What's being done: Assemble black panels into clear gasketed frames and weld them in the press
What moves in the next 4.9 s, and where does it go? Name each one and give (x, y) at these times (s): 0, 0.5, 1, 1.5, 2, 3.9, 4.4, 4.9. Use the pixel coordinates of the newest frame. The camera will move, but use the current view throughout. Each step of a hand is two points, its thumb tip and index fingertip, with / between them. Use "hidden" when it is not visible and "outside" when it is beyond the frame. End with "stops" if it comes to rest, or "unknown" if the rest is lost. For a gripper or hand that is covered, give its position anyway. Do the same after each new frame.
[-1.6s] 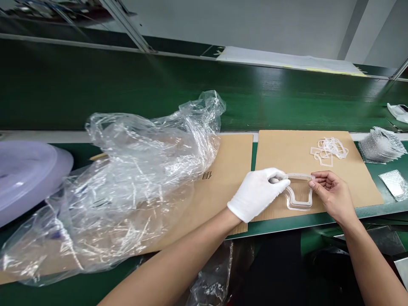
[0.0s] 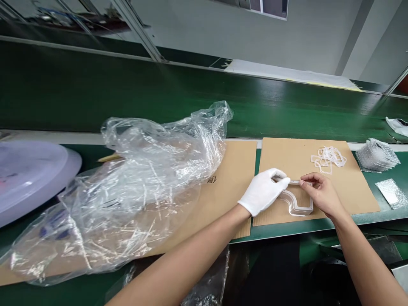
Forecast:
bubble wrap pouch: (392, 194) (392, 194) (392, 194) (392, 194) (392, 194) (392, 194) (387, 190) outside
left hand: (287, 180)/(286, 183) (289, 184)/(286, 182) (289, 189)/(289, 181) (286, 194)/(292, 187) (291, 214)/(302, 210) (267, 292)/(280, 281) unknown
right hand: (300, 181)/(301, 181) (296, 181)/(299, 182) (295, 194)/(298, 180) (314, 205)/(310, 194) (321, 221)/(309, 206) (341, 212)/(344, 199) (393, 187)/(396, 191) outside

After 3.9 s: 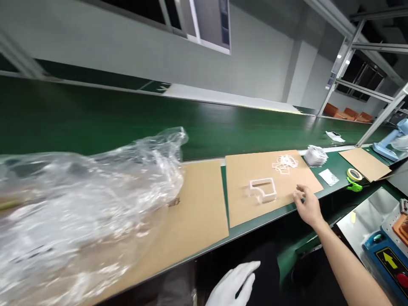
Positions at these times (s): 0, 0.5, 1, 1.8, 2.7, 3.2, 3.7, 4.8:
bubble wrap pouch: (329, 177) (325, 176) (332, 188) (292, 281) (308, 265) outside hidden hidden
black panel with grey back: hidden hidden hidden hidden outside outside (272, 273) (298, 254)
right hand: (296, 194)/(297, 186) (328, 173)/(330, 175) (333, 190)/(335, 180) (302, 259)/(301, 268) (310, 248)/(317, 230) outside/(277, 253) outside/(287, 241) (296, 289)/(291, 232)

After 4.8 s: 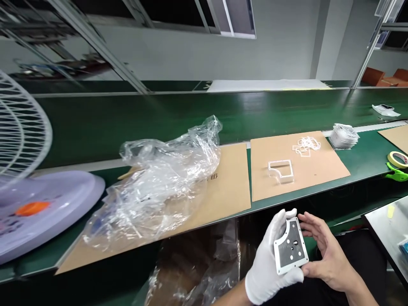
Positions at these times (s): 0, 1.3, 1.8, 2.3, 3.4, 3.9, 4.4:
clear plastic frame: (280, 172) (280, 172) (282, 171) (282, 171) (282, 171) (314, 179) hidden
black panel with grey back: (290, 247) (275, 169) (279, 158) (281, 159) (285, 163) (313, 175) hidden
left hand: (299, 286)/(283, 212) (276, 178)/(282, 174) (276, 166)/(277, 167) (277, 167)/(276, 169) unknown
right hand: (301, 274)/(304, 216) (285, 193)/(282, 164) (282, 180)/(284, 153) (282, 181)/(283, 156) (279, 182)/(282, 171) outside outside

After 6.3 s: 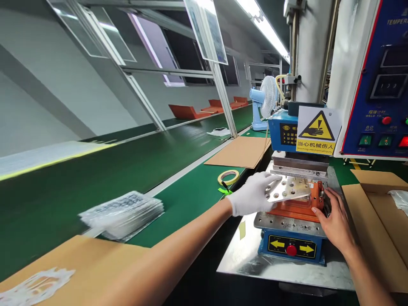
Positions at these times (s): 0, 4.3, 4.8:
perforated metal cover plate: (289, 188) hidden (257, 221)
white foam sleeve: (400, 201) outside outside
left hand: (267, 206)/(275, 182) outside unknown
right hand: (315, 205)/(321, 189) outside unknown

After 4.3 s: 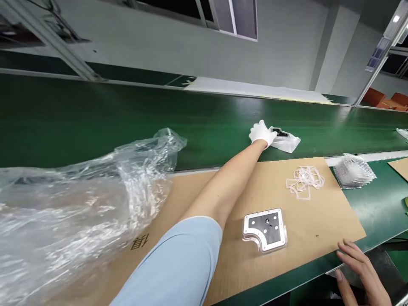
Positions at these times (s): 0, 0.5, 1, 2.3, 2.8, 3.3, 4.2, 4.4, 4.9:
clear plastic frame: (266, 237) (270, 235) outside outside outside outside hidden hidden hidden
black panel with grey back: (265, 229) (270, 225) outside outside outside outside hidden hidden hidden
left hand: (279, 134)/(266, 123) (280, 173)/(281, 167) outside outside outside unknown
right hand: (339, 270)/(336, 253) (275, 246)/(287, 219) outside outside unknown

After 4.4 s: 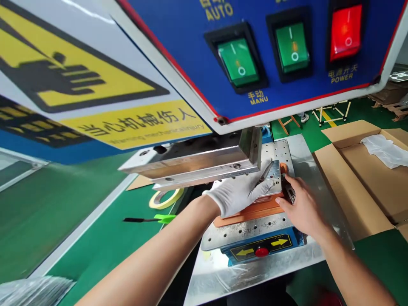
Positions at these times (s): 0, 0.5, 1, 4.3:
perforated metal cover plate: (258, 181) (256, 180) (248, 176) (238, 190)
left hand: (272, 181)/(270, 162) (275, 178)/(274, 158) (196, 206)/(213, 188) (218, 257)/(223, 229)
right hand: (280, 196)/(281, 175) (283, 195)/(280, 173) (222, 207)/(210, 195) (314, 229)/(317, 209)

